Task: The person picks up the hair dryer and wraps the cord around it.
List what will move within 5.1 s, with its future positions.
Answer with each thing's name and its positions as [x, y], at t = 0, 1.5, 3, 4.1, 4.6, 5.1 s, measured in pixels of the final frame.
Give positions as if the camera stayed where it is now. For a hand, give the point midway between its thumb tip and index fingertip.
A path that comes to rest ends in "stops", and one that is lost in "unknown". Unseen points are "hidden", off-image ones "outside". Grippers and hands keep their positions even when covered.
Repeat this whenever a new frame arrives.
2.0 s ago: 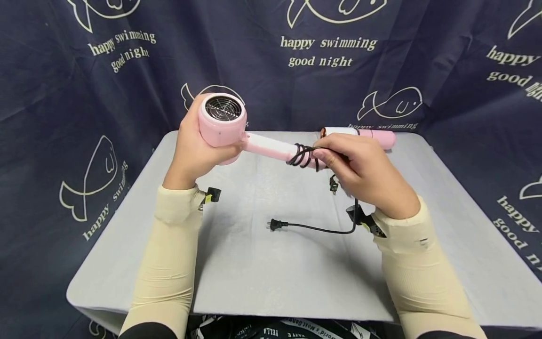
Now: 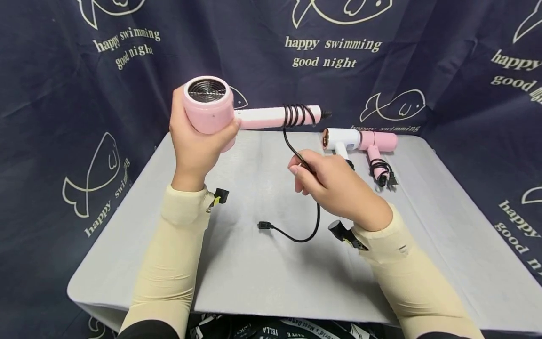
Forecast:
light pink hair dryer with black cord: [242, 119] [246, 142] [253, 144] [251, 141] [236, 118] [243, 126]
left hand: [226, 101] [234, 121] [239, 123] [237, 120] [217, 99] [226, 107]
right hand: [298, 172] [307, 164] [317, 157] unknown

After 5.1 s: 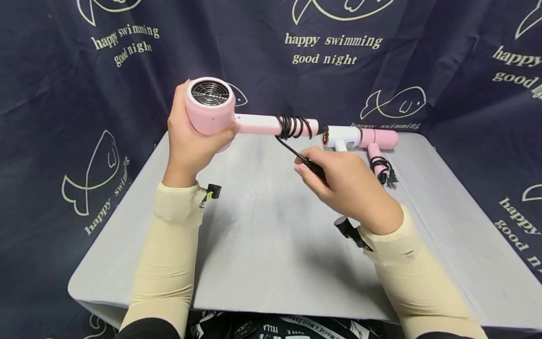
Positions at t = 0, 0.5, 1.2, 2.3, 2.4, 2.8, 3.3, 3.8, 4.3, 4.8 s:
light pink hair dryer with black cord: [243, 123] [254, 145] [264, 165] [268, 174] [269, 174] [264, 164] [291, 141] [305, 146] [307, 151] [308, 149]
left hand: [226, 104] [244, 124] [255, 140] [265, 143] [266, 144] [258, 130] [250, 122] [249, 129] [245, 138] [248, 138]
right hand: [304, 168] [314, 156] [307, 158] [288, 205] [286, 205] [283, 191] [294, 164] [305, 161] [308, 162] [310, 160]

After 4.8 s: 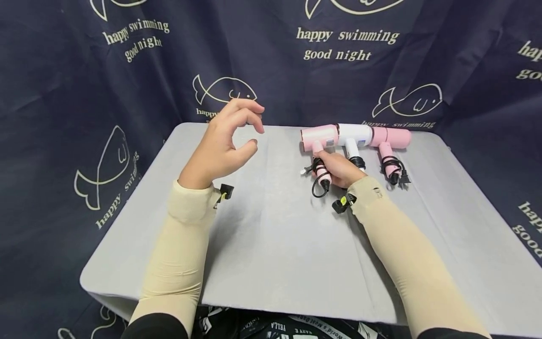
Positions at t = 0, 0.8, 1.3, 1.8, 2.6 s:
left hand: [258, 137] [263, 138] [266, 139] [272, 139] [276, 139]

